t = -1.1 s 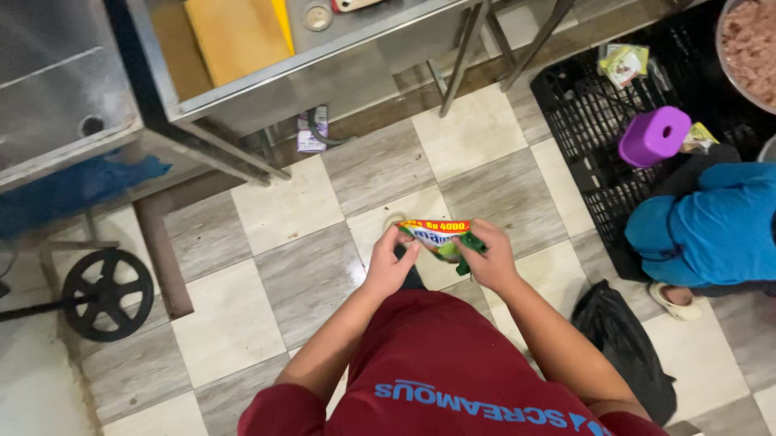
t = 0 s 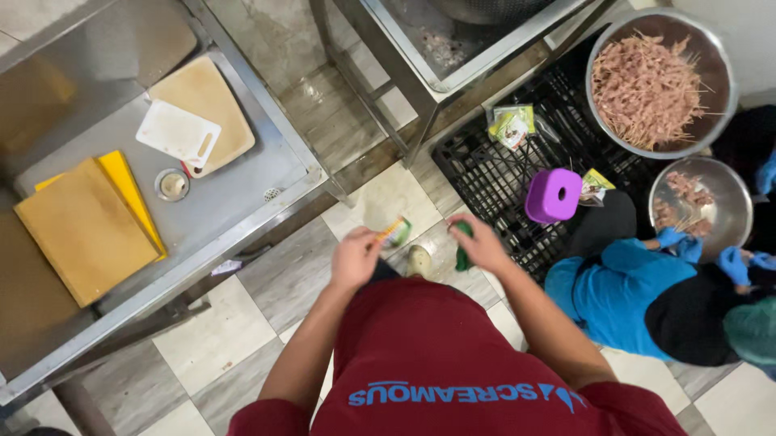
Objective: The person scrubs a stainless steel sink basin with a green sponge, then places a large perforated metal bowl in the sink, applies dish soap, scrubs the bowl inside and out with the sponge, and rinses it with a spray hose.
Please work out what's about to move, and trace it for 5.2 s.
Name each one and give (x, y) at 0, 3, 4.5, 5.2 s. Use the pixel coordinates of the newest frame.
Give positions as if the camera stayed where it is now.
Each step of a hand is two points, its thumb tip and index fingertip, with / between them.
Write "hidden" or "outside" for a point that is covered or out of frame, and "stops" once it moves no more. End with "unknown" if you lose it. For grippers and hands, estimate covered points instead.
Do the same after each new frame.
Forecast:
green sponge: (462, 246) hidden (325, 104) (353, 1)
large perforated metal bowl: (487, 10) hidden (212, 95) (212, 95)
left hand: (380, 243)/(379, 240) (237, 277)/(236, 271) (355, 109)/(347, 115) (361, 3)/outside

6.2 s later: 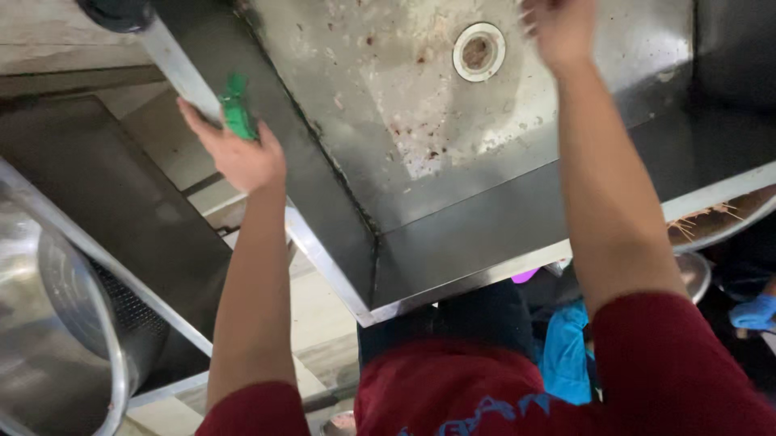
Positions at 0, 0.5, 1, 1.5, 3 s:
green sponge: (238, 111) (237, 131) (241, 130) (243, 130) (253, 133)
left hand: (259, 111)/(220, 83) (253, 129)/(218, 110) (254, 132)/(237, 116) (256, 133)/(238, 117) (261, 142)/(246, 125)

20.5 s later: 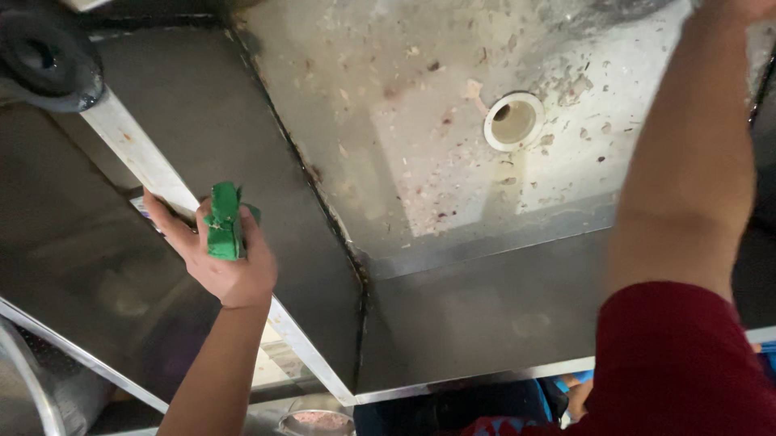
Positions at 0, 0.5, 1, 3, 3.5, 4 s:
green sponge: (226, 222) (221, 226) (213, 226) (210, 224) (211, 225) (213, 230)
left hand: (246, 215)/(227, 206) (239, 221)/(222, 209) (235, 217)/(136, 206) (234, 227)/(138, 211) (235, 220)/(137, 212) (234, 227)/(147, 214)

